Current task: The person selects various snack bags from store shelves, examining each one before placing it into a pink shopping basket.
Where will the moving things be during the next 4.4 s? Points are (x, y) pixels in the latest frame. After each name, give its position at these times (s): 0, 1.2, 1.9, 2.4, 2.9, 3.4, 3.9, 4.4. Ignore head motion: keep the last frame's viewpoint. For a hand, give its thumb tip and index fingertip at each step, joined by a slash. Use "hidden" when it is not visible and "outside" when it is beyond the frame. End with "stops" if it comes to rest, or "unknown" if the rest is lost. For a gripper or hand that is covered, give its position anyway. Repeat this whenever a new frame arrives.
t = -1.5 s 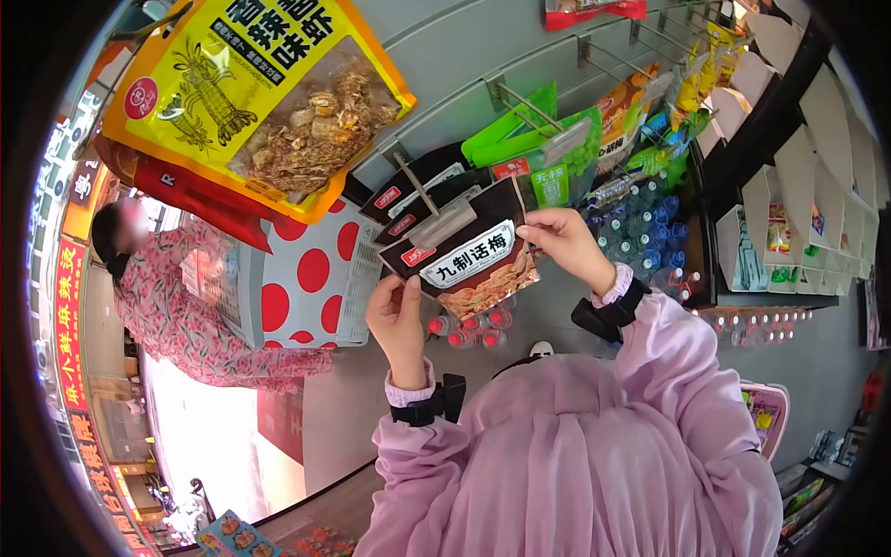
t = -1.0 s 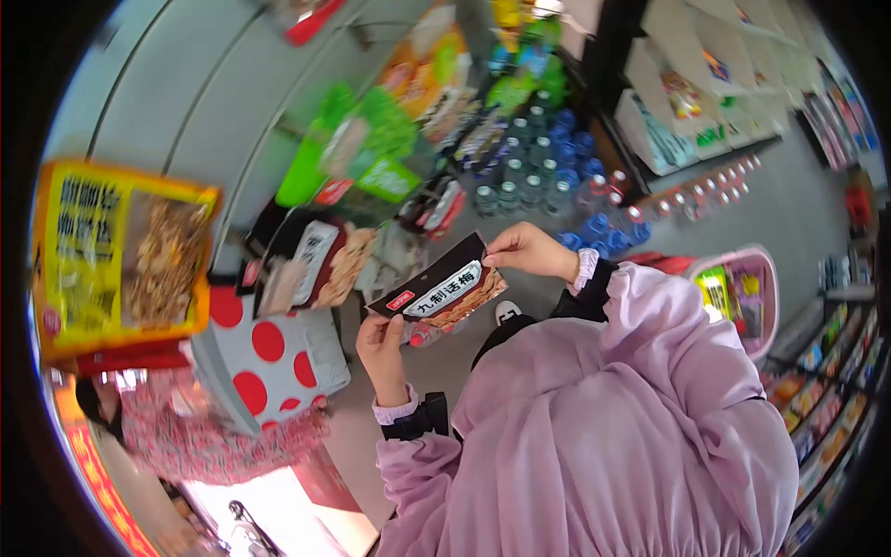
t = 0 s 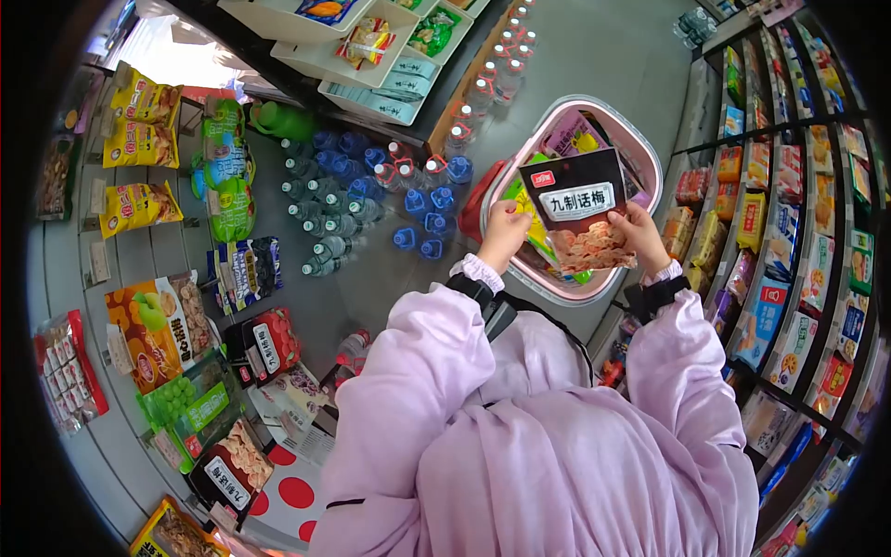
dark brown preserved plum bag: (581, 212) hidden hidden hidden hidden hidden (542, 230) (542, 230)
dark brown preserved plum bag: (232, 472) (232, 472) (235, 464) (245, 467) (251, 474) (255, 475) (281, 450) (321, 351)
left hand: (528, 213)/(520, 206) (259, 442)/(252, 429) (248, 505)/(249, 507) (246, 508)/(252, 503) (254, 514)/(266, 516) (259, 519)/(271, 520) (277, 492)/(288, 496) (280, 398)/(290, 401)
right hand: (610, 215)/(611, 215) (275, 360)/(261, 351) (233, 470)/(205, 447) (227, 465)/(219, 456) (228, 473)/(229, 466) (229, 471)/(233, 467) (260, 443)/(265, 437) (348, 371)/(345, 352)

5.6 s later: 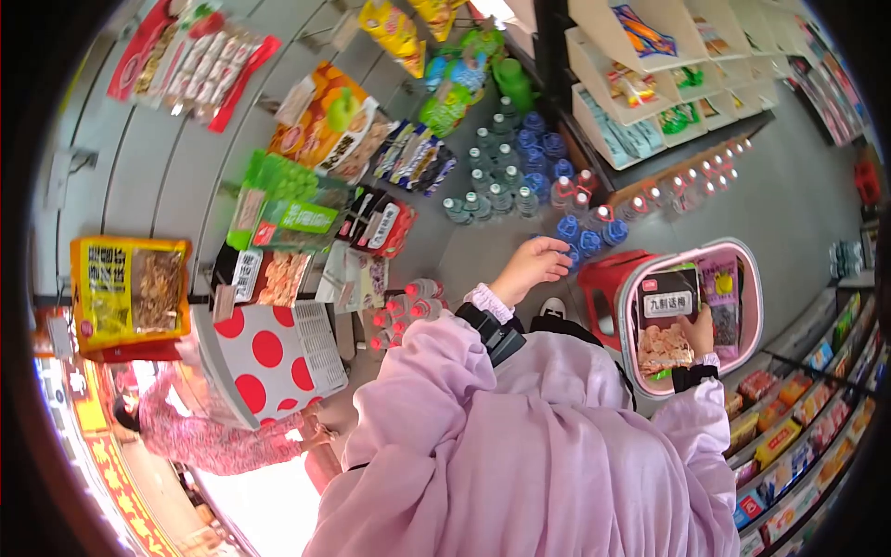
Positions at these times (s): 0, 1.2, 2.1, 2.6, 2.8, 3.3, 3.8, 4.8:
dark brown preserved plum bag: (667, 319) hidden hidden hidden hidden hidden (547, 258) (547, 258)
green raisin bag: (291, 206) (291, 206) (282, 216) (280, 220) (278, 224) (275, 226) (327, 225) (704, 303)
left hand: (557, 255)/(565, 249) (271, 261)/(269, 253) (285, 256)/(276, 249) (285, 260)/(285, 262) (284, 263)/(286, 265) (285, 267)/(287, 268) (323, 271)/(327, 275) (658, 300)/(655, 305)
right hand: (682, 317)/(703, 301) (318, 196)/(317, 168) (322, 188)/(326, 190) (321, 187)/(323, 190) (318, 187)/(320, 190) (319, 190)/(321, 192) (378, 208)/(381, 210) (732, 337)/(731, 334)

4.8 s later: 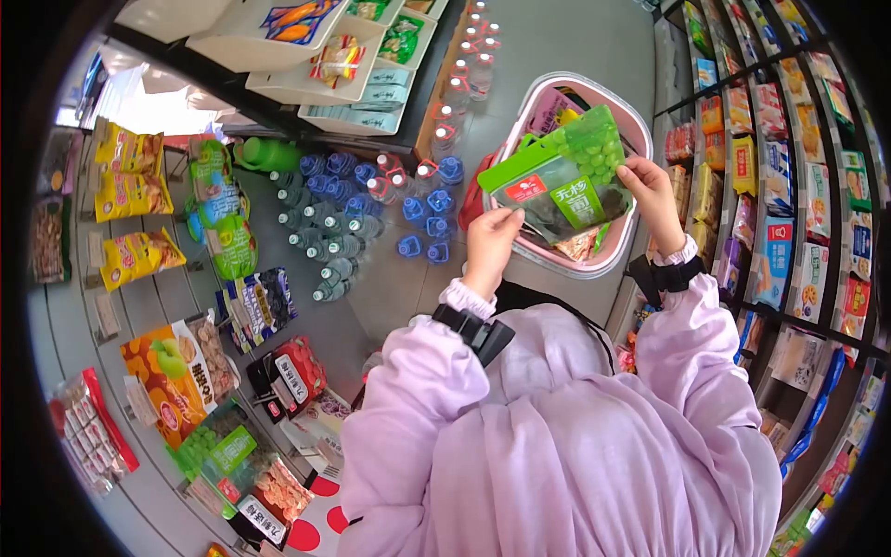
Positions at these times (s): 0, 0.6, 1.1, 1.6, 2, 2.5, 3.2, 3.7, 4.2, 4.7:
green raisin bag: (561, 178) (555, 189) stops
orange plum snack bag: (178, 373) (178, 373) (178, 373) (178, 373) (178, 373) (180, 382) (183, 392) (182, 395) (229, 377) (323, 298)
left hand: (520, 215)/(523, 219) (545, 226)/(545, 220) (424, 252)/(431, 239) (261, 399)/(252, 392) (213, 422)/(202, 426) (199, 426)/(199, 420) (207, 432)/(210, 426) (209, 431)/(209, 422) (254, 407)/(262, 402) (309, 333)/(318, 337)
right hand: (621, 170)/(616, 167) (591, 167)/(590, 170) (518, 140)/(508, 118) (274, 282)/(264, 270) (177, 329)/(169, 309) (173, 331)/(173, 327) (176, 333)/(175, 330) (174, 330)/(173, 327) (236, 321)/(236, 320) (378, 258)/(376, 254)

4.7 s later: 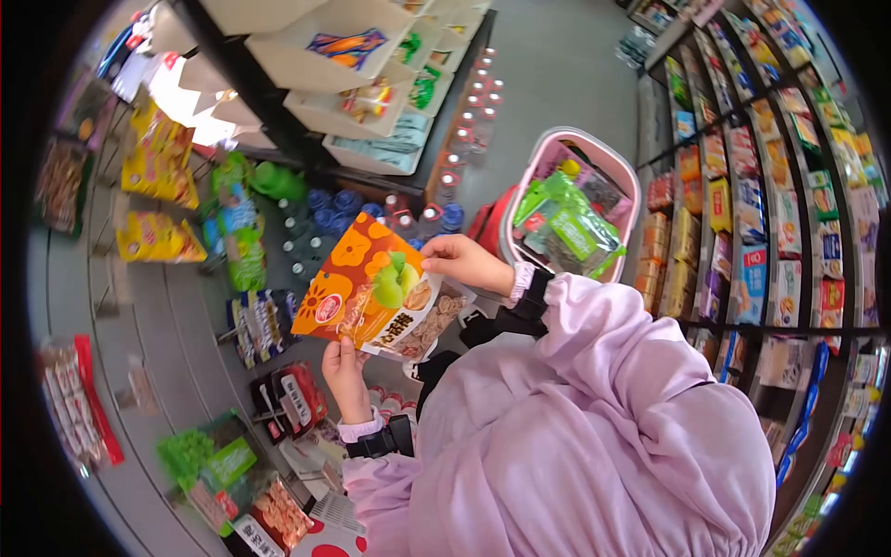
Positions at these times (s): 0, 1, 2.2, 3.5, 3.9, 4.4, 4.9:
orange plum snack bag: (379, 294) (573, 222) (600, 157) (577, 168) stops
left hand: (345, 336)/(354, 341) (565, 253)/(561, 242) (598, 178)/(579, 159) (461, 261)/(454, 248) (309, 295)/(306, 279) (157, 267)/(147, 278) (138, 246)/(138, 244)
right hand: (427, 266)/(423, 263) (610, 211)/(610, 205) (632, 155)/(629, 151) (538, 210)/(523, 195) (427, 252)/(409, 245) (193, 211)/(187, 206) (141, 219)/(138, 212)

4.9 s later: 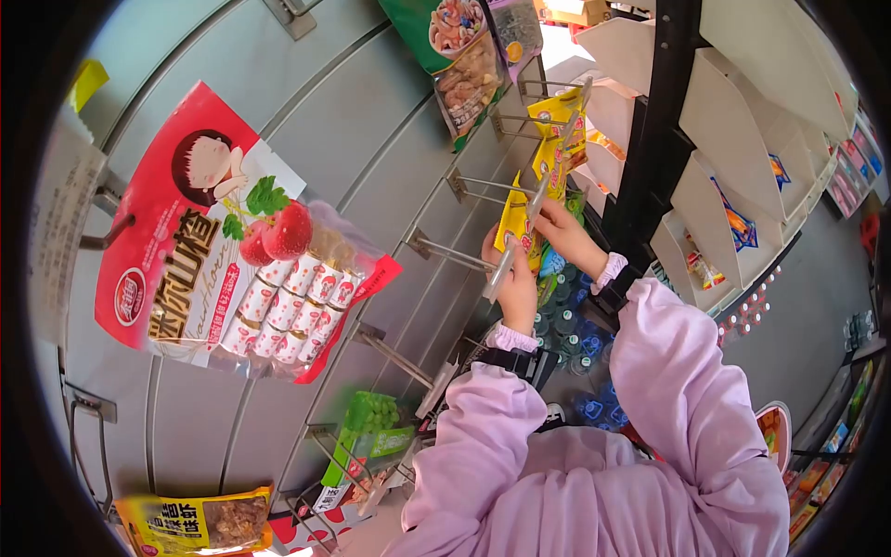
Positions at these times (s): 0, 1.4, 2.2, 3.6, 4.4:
small yellow snack bag: (515, 223) (611, 353) (757, 464) (763, 443) (763, 443)
left hand: (514, 241)/(507, 231) (604, 335)/(611, 323) (762, 440)/(759, 443) (586, 492)/(588, 480) (417, 493)/(410, 484)
right hand: (532, 218)/(526, 202) (645, 386)/(652, 351) (768, 502)/(764, 498) (646, 474)/(643, 459) (421, 481)/(408, 474)

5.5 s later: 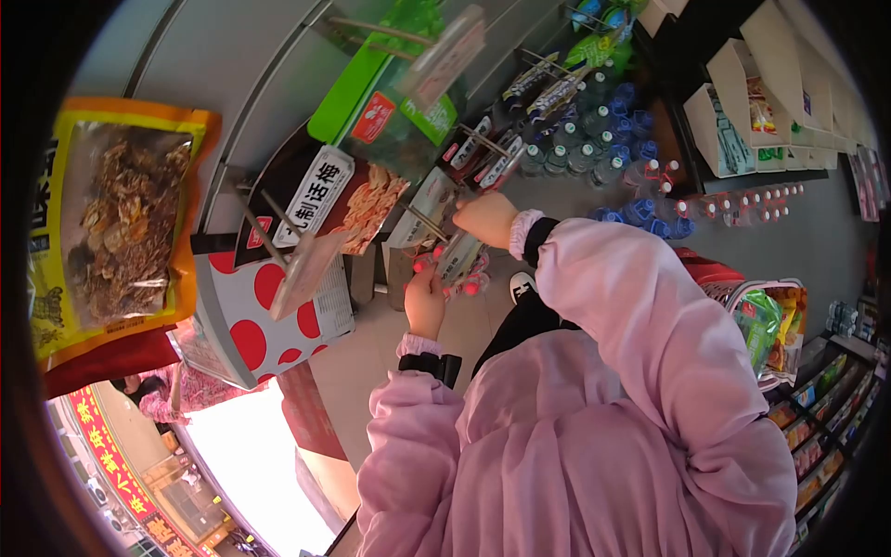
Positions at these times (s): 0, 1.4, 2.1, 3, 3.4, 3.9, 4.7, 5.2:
white dried fruit bag: (457, 253) (795, 349) (759, 339) (764, 333) stops
black and red snack bag: (497, 163) (497, 163) (497, 163) (497, 163) (503, 163) (514, 169) (665, 252) (815, 344)
left hand: (437, 274)/(435, 264) (791, 314)/(789, 313) (739, 342)/(745, 332) (491, 174)/(482, 158) (481, 173)/(478, 159) (489, 176)/(488, 170) (662, 252)/(660, 247) (833, 335)/(833, 332)
right hand: (475, 225)/(472, 224) (788, 375)/(787, 367) (769, 359)/(784, 341) (589, 144)/(583, 122) (538, 134)/(527, 127) (544, 137)/(539, 134) (748, 260)/(743, 253) (836, 373)/(851, 358)

